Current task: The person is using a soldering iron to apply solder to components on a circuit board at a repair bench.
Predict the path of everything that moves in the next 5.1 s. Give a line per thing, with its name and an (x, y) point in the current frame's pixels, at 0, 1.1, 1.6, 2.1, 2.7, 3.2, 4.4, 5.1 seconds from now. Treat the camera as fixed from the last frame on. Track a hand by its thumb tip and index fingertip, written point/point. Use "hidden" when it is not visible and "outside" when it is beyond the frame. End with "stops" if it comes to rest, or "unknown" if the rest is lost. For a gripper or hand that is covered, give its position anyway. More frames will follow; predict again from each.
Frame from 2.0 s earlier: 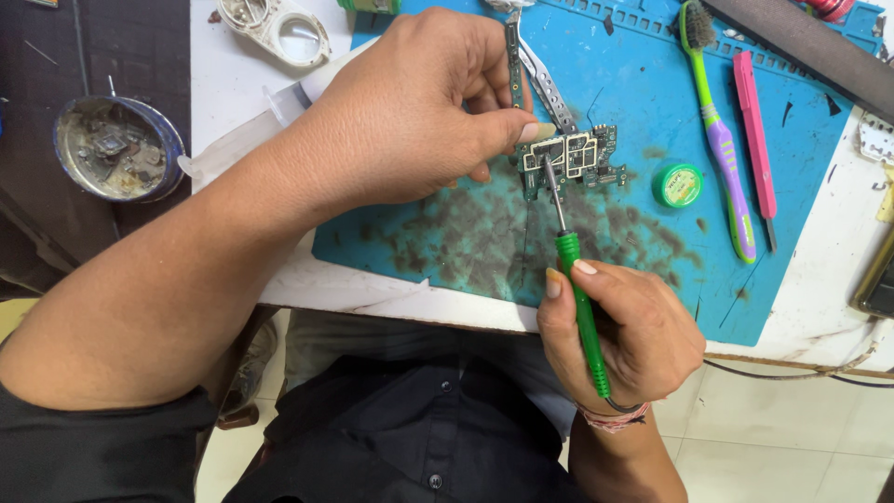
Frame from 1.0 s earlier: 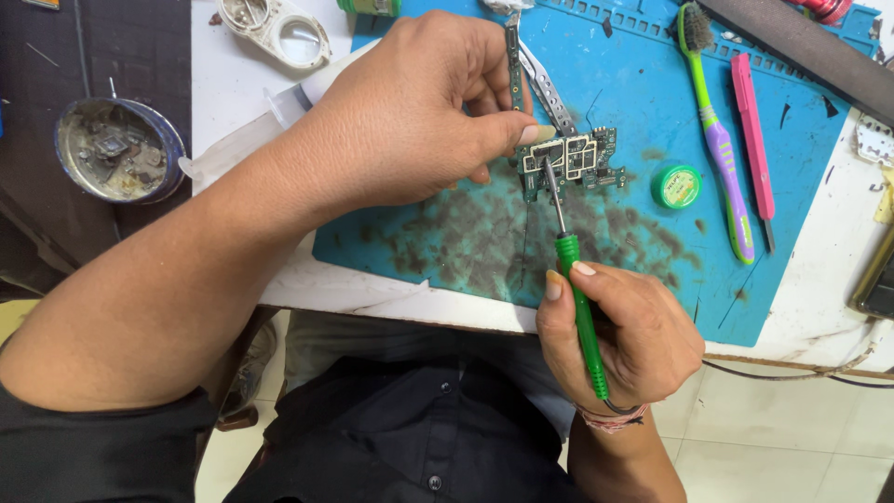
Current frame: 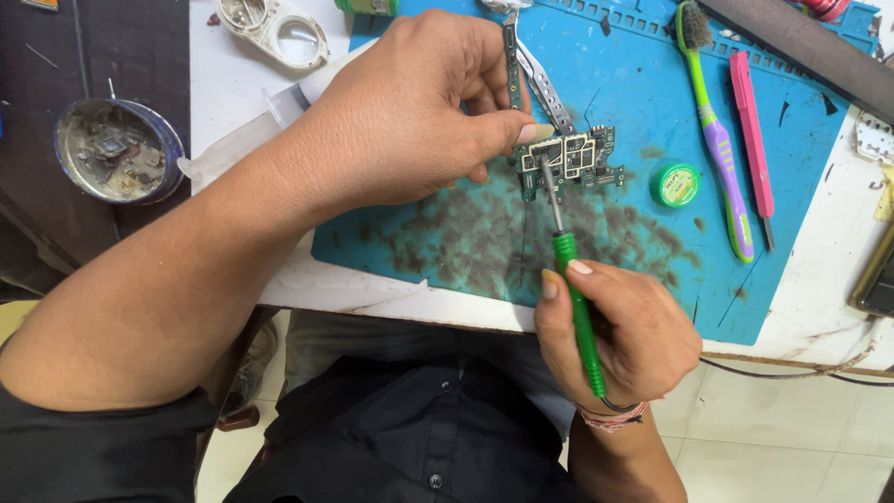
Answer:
green soldering iron: (571, 274) (635, 287) (589, 281) (578, 285) (566, 283) stops
phone circuit board: (564, 155) (552, 171) (509, 198) (511, 191) stops
left hand: (527, 119)/(501, 121) (545, 254)/(500, 146) (493, 267)/(477, 148) (505, 261)/(478, 151) stops
right hand: (556, 272)/(584, 268) (619, 296)/(673, 295) (573, 275)/(606, 270) (568, 281)/(596, 274) (552, 279)/(582, 275) stops

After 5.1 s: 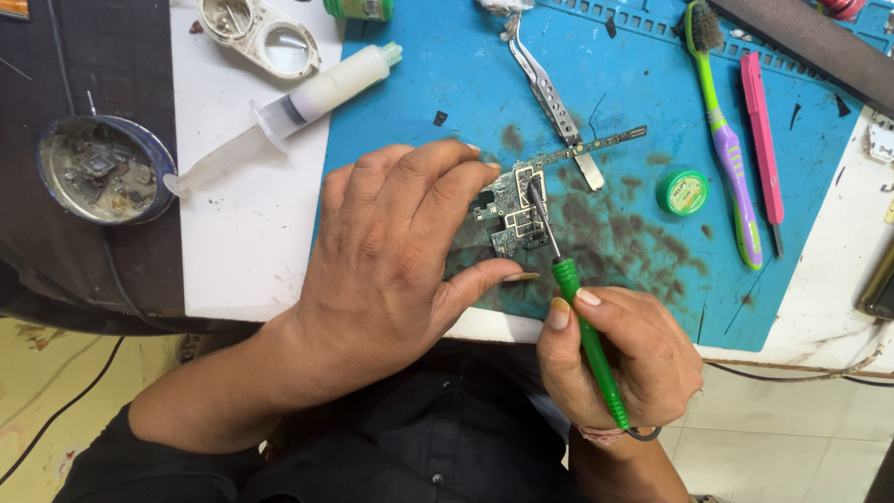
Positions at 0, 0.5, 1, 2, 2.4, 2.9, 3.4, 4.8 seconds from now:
green soldering iron: (576, 302) (573, 302) (570, 308) (598, 305) (617, 301) (585, 306) (581, 304) (576, 305)
phone circuit board: (518, 207) (517, 207) (515, 212) (523, 209) (524, 199) (505, 180) stops
left hand: (513, 280)/(485, 171) (512, 282)/(483, 172) (511, 284)/(483, 176) (502, 267)/(503, 166) (502, 251)/(501, 160) (484, 230)/(488, 187) (484, 232)/(491, 197) (488, 230)/(495, 197)
right hand: (560, 296)/(588, 294) (556, 298)/(587, 295) (554, 301)/(586, 299) (586, 310)/(624, 305) (606, 319)/(646, 303) (578, 297)/(605, 295) (565, 298)/(591, 297) (558, 300)/(586, 296)

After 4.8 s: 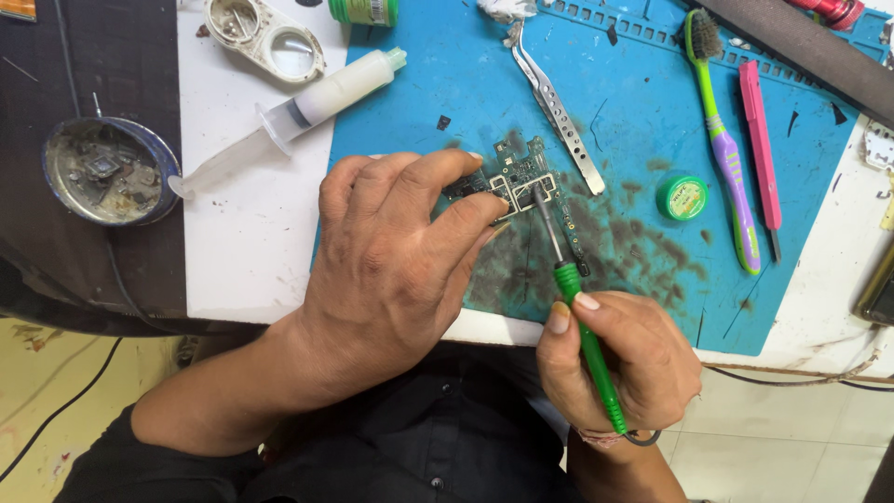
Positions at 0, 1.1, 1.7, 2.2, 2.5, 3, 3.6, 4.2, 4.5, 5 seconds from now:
green soldering iron: (578, 306) (602, 308) (602, 303) (587, 311) (583, 314) (588, 312) (601, 304) stops
phone circuit board: (507, 183) (510, 187) (514, 177) (517, 167) (522, 167) (527, 170) (536, 178) (548, 182) (554, 174) (549, 174)
curved metal tweezers: (555, 110) (555, 110) (555, 110) (555, 110) (555, 110) (555, 110) (555, 110) (576, 122) (595, 126) (596, 125)
plastic syringe of white paste: (291, 119) (291, 119) (291, 119) (291, 119) (291, 119) (291, 119) (291, 119) (323, 137) stops
crumpled white tissue: (506, 8) (506, 8) (506, 8) (506, 8) (506, 8) (506, 8) (506, 8) (506, 8) (534, 38) (537, 32)
left hand: (491, 232)/(499, 198) (476, 228)/(497, 196) (509, 262)/(504, 185) (498, 238)/(496, 151) (498, 236)/(496, 147) (502, 236)/(496, 159) (506, 246)/(514, 133) (515, 239)/(510, 140) (521, 228)/(538, 114) (525, 222)/(527, 126)
right hand: (561, 301)/(589, 297) (591, 311)/(625, 308) (588, 307)/(631, 302) (579, 307)/(605, 300) (572, 306)/(598, 303) (576, 303)/(603, 299) (590, 308)/(621, 297) stops

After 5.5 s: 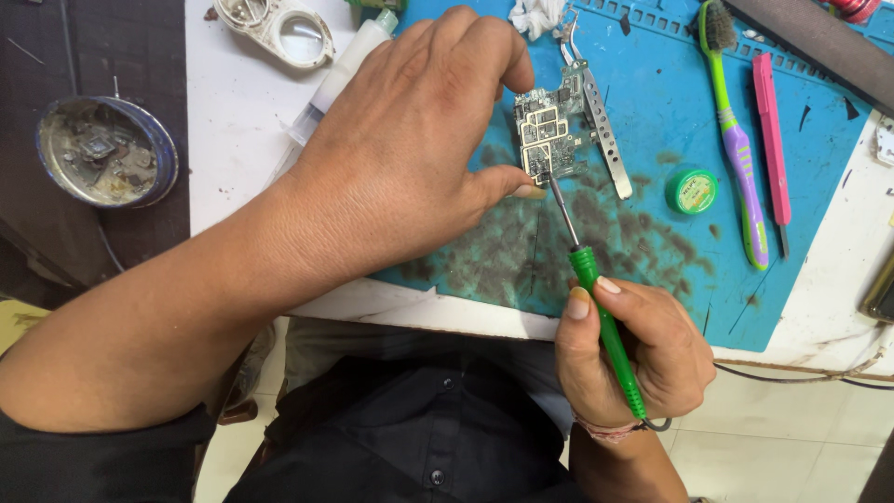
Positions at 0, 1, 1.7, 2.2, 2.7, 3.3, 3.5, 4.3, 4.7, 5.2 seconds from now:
green soldering iron: (596, 291) (584, 286) (585, 285) (588, 290) (587, 286) (591, 285) (604, 287) (627, 289) (659, 293) (655, 301)
phone circuit board: (546, 133) (548, 134) (550, 135) (551, 134) (554, 135) (551, 136) (547, 139) (544, 148) (557, 175) (551, 182)
curved metal tweezers: (596, 110) (596, 110) (596, 110) (596, 110) (596, 110) (596, 110) (596, 110) (605, 115) (617, 121) (613, 140)
crumpled white tissue: (538, 15) (538, 15) (538, 15) (538, 15) (538, 15) (538, 15) (538, 15) (553, 10) (570, 13) (570, 13)
left hand: (530, 186)/(510, 85) (532, 186)/(511, 91) (528, 188)/(516, 84) (527, 185)/(516, 86) (530, 187)/(520, 86) (528, 188)/(522, 85) (526, 188)/(518, 88) (505, 193)/(580, 108) (522, 232)/(570, 144) (489, 240)/(525, 159)
right hand: (585, 287)/(612, 281) (571, 280)/(599, 275) (571, 280)/(599, 275) (573, 282)/(598, 277) (576, 281)/(599, 275) (577, 282)/(607, 277) (590, 288)/(619, 278) (615, 297)/(650, 290) (647, 321)/(688, 309) (638, 307)/(672, 299)

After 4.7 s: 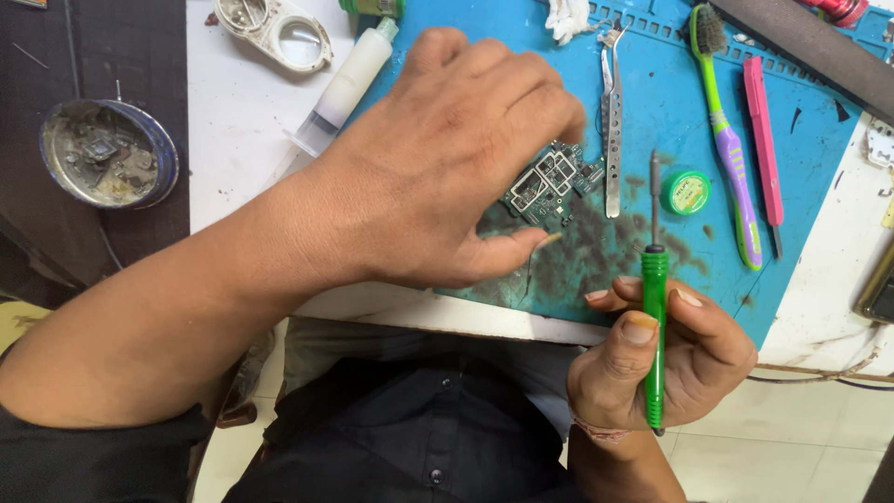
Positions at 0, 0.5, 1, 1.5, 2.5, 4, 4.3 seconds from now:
green soldering iron: (655, 293) (651, 301) (618, 317) (603, 312) stops
curved metal tweezers: (613, 123) (609, 142) stops
left hand: (520, 232)/(568, 145) (487, 240)/(522, 160) (499, 212)/(485, 187) stops
right hand: (644, 320)/(684, 309) (634, 307)/(668, 299) (608, 298)/(630, 290) (591, 294)/(612, 290) stops

